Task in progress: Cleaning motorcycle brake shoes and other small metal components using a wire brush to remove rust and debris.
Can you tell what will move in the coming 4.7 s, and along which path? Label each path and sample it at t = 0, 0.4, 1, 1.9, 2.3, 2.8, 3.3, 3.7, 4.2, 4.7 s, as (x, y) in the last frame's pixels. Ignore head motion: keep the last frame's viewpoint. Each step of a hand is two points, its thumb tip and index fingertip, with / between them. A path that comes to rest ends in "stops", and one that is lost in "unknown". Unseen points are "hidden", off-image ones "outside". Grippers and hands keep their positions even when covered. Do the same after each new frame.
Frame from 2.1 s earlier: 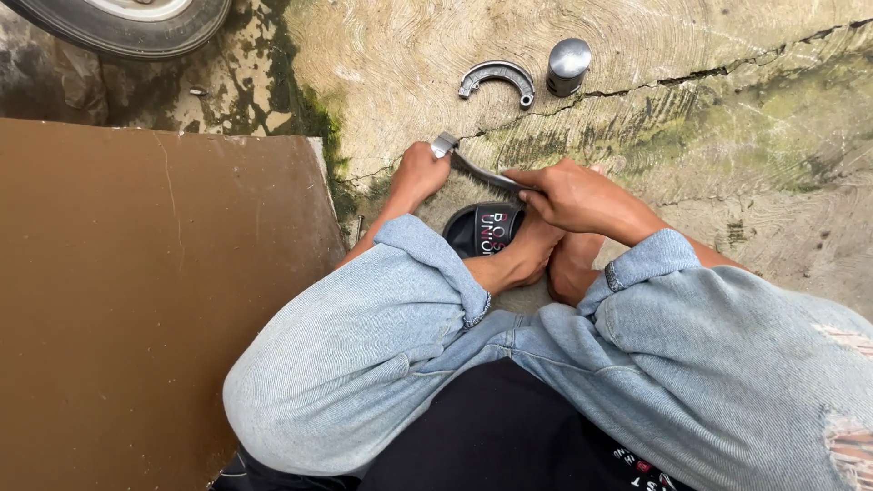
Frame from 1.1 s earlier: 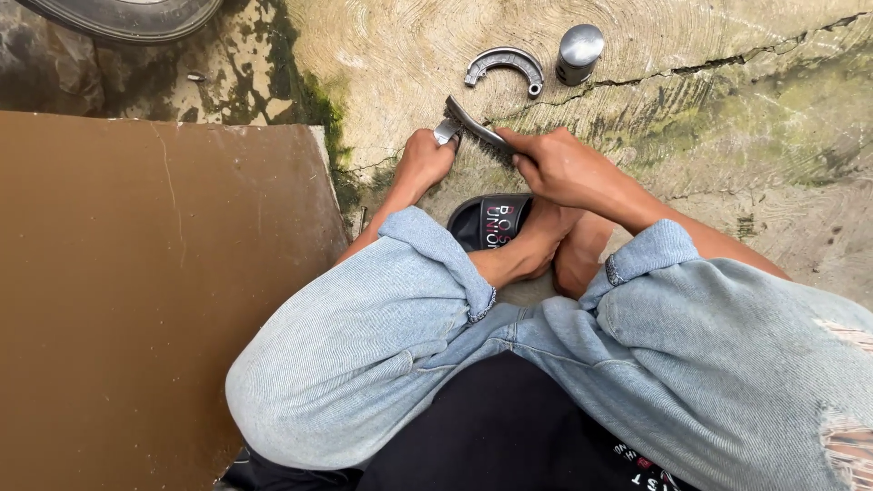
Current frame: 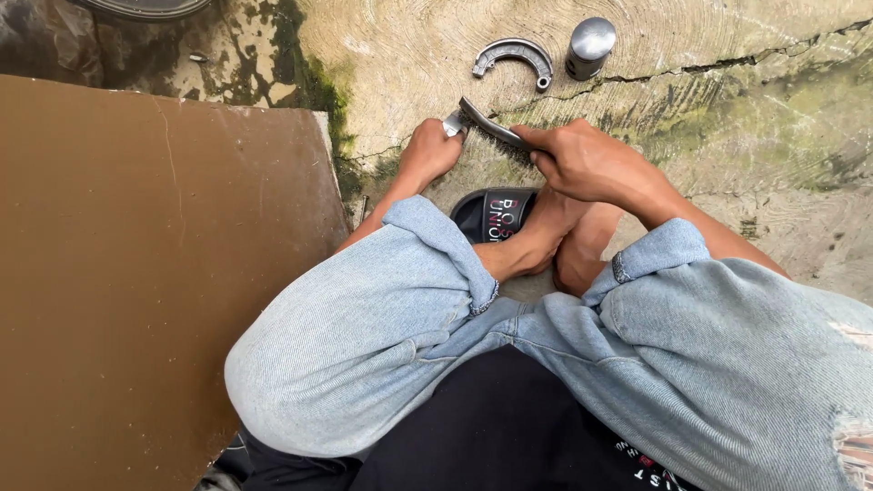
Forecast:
curved metal brake shoe: (453, 124) (474, 130) (452, 122) (448, 120) (468, 132) (456, 143) (465, 131) (467, 143) (455, 101) outside
wire brush with red handle: (496, 130) (466, 87) (483, 121) (472, 114) (466, 95) (480, 123) (513, 107) (507, 112) (522, 89) outside
left hand: (463, 139)/(456, 154) (466, 154)/(463, 157) (459, 137)/(452, 153) (453, 138)/(448, 151) (464, 156)/(455, 165) (455, 158)/(444, 167) (480, 142)/(456, 168) (470, 127)/(467, 164) (447, 105)/(467, 118) outside/(463, 58)
right hand: (539, 157)/(519, 138) (500, 123)/(477, 91) (517, 146)/(495, 134) (503, 140)/(486, 126) (496, 131)/(478, 104) (507, 151)/(493, 120) (528, 151)/(520, 106) (521, 153)/(516, 106) (532, 129)/(535, 83) (625, 5)/outside

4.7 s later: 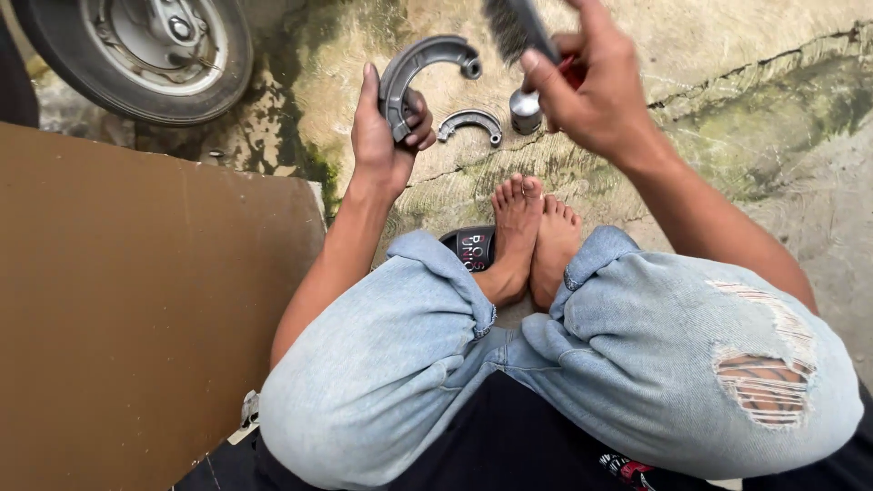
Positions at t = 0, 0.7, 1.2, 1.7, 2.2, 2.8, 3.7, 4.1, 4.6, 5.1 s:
curved metal brake shoe: (406, 64) outside outside outside (413, 72) (415, 77) (418, 82) (405, 39) (343, 45) (347, 68)
wire brush with red handle: (525, 30) outside outside outside outside (437, 3) (440, 7) (406, 52) (397, 103) (438, 70)
left hand: (363, 69)/(413, 108) outside outside outside (383, 72)/(426, 37) (398, 86)/(443, 79) (401, 93)/(445, 87) (377, 82)/(419, 78) (322, 92)/(366, 76) (321, 86)/(362, 69)
right hand: (527, 59)/(539, 6) outside outside outside outside (463, 61)/outside (461, 69)/(469, 8) (441, 109)/(435, 48) (449, 152)/(424, 96) (470, 127)/(463, 56)

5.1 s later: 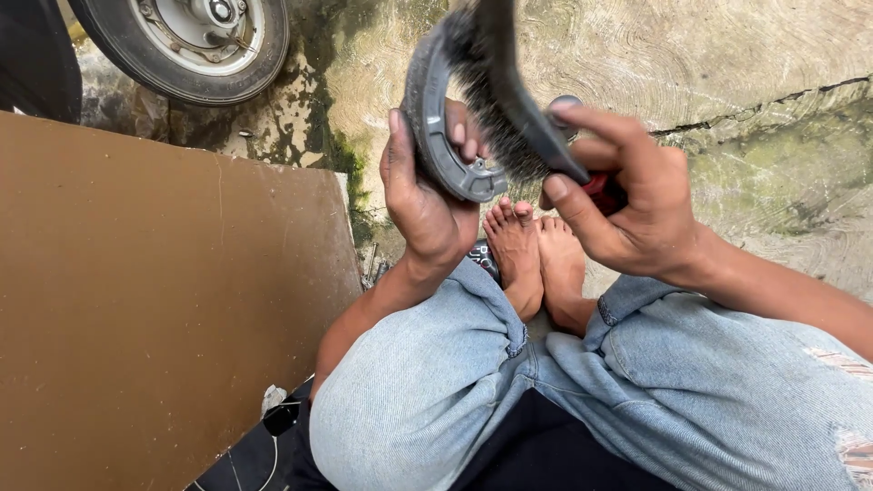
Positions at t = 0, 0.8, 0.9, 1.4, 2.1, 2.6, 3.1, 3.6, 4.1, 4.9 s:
curved metal brake shoe: (427, 104) (548, 135) (561, 136) (563, 138) (568, 146) (531, 134) (518, 152) (517, 150) (507, 159) (507, 151)
wire brush with red handle: (525, 116) (654, 55) (646, 55) (626, 65) (637, 69) (655, 76) (558, 93) (554, 84) (531, 123) (699, 78)
left hand: (394, 119)/(445, 107) (543, 189)/(547, 113) (556, 196)/(559, 119) (553, 181)/(560, 119) (558, 175)/(567, 125) (532, 175)/(520, 110) (519, 176)/(517, 115) (517, 175)/(514, 112) (516, 176)/(514, 126) (515, 175)/(511, 115)
right hand: (548, 177)/(562, 108) (612, 117)/(719, 7) (601, 130)/(688, 16) (592, 149)/(645, 31) (597, 142)/(651, 32) (625, 134)/(655, 52) (587, 141)/(579, 99) (592, 136)/(584, 89) (578, 164)/(558, 135) (700, 133)/(722, 49)

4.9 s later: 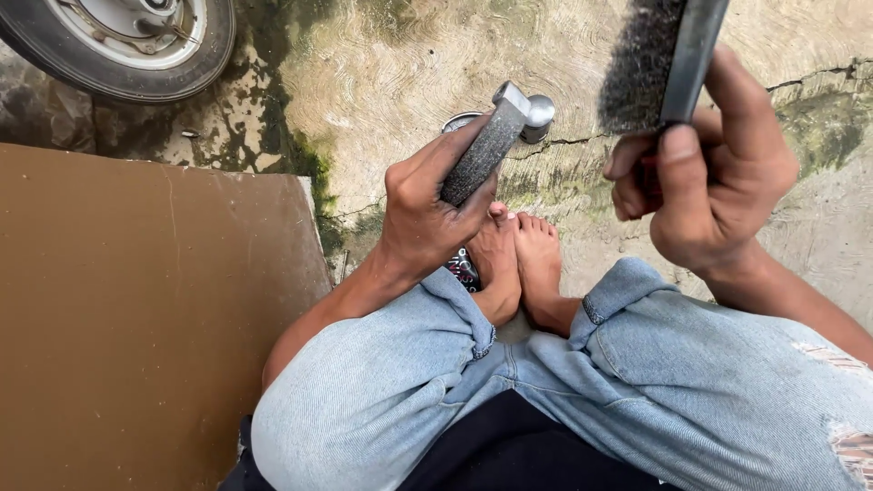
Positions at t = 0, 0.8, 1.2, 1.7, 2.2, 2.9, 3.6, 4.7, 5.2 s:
curved metal brake shoe: (486, 150) (502, 165) (484, 168) (433, 111) (455, 122) (455, 138) (425, 127) (391, 118) (397, 100)
wire brush with red handle: (675, 75) (659, 53) (582, 77) (601, 54) (593, 52) (588, 57) (513, 123) (493, 167) (477, 174)
left hand: (495, 175)/(489, 114) (504, 194)/(499, 140) (492, 199)/(478, 149) (448, 141)/(454, 115) (442, 150)/(456, 118) (431, 156)/(468, 150) (390, 107)/(436, 154) (374, 111)/(400, 74) (409, 127)/(404, 57)
right hand: (678, 130)/(698, 46) (668, 80)/outside (610, 147)/(606, 78) (610, 132)/(627, 63) (616, 122)/(579, 122) (613, 116)/(575, 131) (565, 158)/(540, 140) (553, 194)/(517, 180) (543, 210)/(504, 180)

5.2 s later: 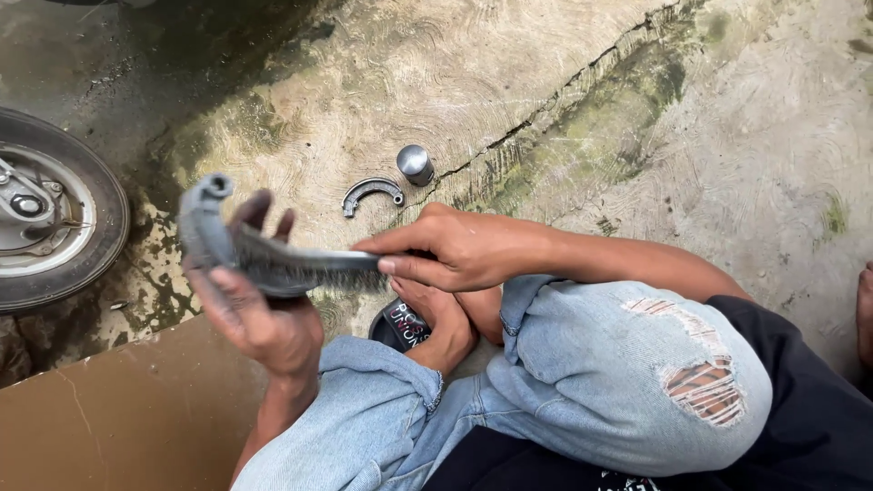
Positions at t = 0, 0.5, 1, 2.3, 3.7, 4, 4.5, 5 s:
curved metal brake shoe: (207, 245) (212, 247) (197, 255) (229, 250) (244, 241) (253, 243) (268, 244) (288, 230)
wire brush with red handle: (321, 263) (318, 260) (335, 276) (356, 261) (340, 191) (324, 207) (335, 207) (341, 193)
left hand: (227, 263)/(200, 209) (225, 267)/(216, 216) (217, 278)/(193, 231) (235, 267)/(237, 222) (248, 265)/(252, 218) (240, 257)/(259, 229) (251, 245)/(260, 216) (260, 220)/(265, 188)
right hand: (392, 266)/(349, 255) (388, 267)/(349, 252) (403, 275)/(366, 267) (414, 265)/(375, 249) (381, 225)/(349, 203) (382, 231)/(329, 194) (385, 228)/(340, 197) (387, 218)/(341, 182)

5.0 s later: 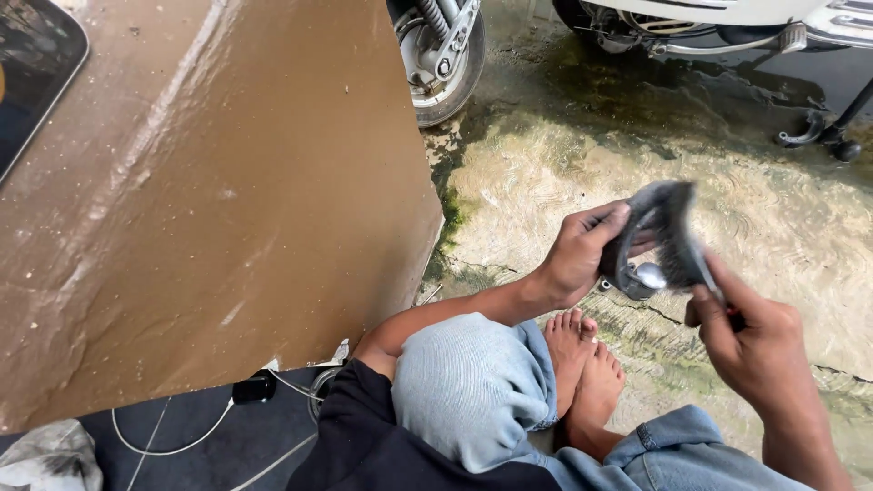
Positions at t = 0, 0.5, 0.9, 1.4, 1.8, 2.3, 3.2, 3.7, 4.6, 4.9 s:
curved metal brake shoe: (623, 235) (632, 229) (615, 208) (637, 232) (635, 231) (637, 228) (620, 225) (630, 234) (612, 228) (613, 233)
wire brush with red handle: (692, 256) (674, 273) (634, 307) (670, 289) (685, 281) (682, 279) (690, 266) (691, 262) (656, 260) (669, 257)
left hand: (624, 213)/(648, 205) (624, 216)/(658, 212) (601, 208)/(636, 198) (623, 237)/(656, 227) (616, 237)/(642, 221) (620, 241)/(643, 222) (608, 225)/(636, 221) (637, 278)/(655, 224) (580, 244)/(641, 221) (586, 251)/(644, 220)
right hand: (700, 298)/(700, 251) (696, 320)/(685, 266) (679, 362)/(651, 308) (686, 335)/(678, 291) (699, 329)/(690, 282) (693, 329)/(688, 287) (705, 312)/(710, 275) (702, 316)/(704, 273) (680, 306)/(673, 275) (688, 301)/(682, 272)

